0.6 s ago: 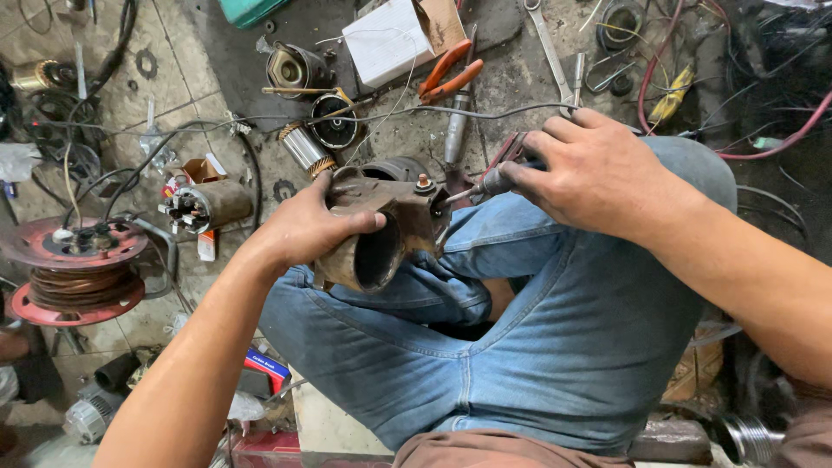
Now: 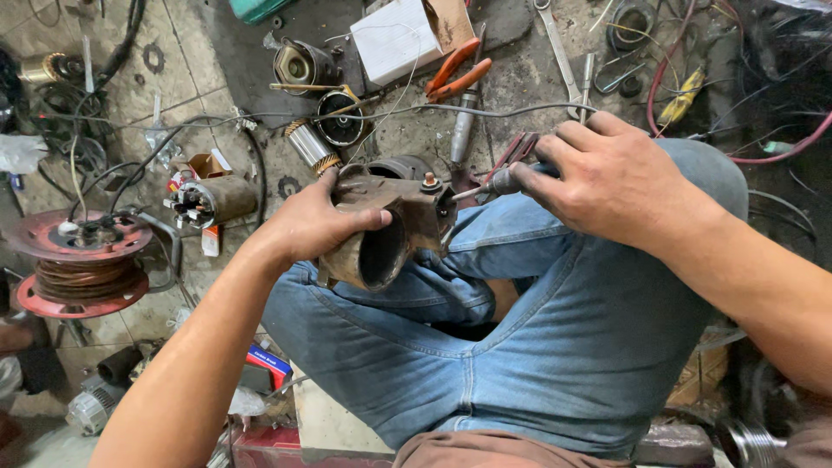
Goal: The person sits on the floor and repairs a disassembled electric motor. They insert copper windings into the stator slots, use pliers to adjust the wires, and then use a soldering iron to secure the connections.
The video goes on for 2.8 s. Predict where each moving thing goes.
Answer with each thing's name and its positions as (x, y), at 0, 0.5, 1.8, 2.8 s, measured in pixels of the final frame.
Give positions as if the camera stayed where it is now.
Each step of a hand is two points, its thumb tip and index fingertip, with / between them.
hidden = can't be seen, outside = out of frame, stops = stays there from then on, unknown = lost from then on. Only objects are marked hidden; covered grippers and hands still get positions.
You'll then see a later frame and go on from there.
left hand: (393, 217)/(342, 168) (403, 214)/(349, 164) (414, 186)/(388, 179) (430, 186)/(396, 188)
right hand: (547, 186)/(522, 168) (543, 195)/(517, 173) (527, 195)/(507, 173) (517, 190)/(504, 169)

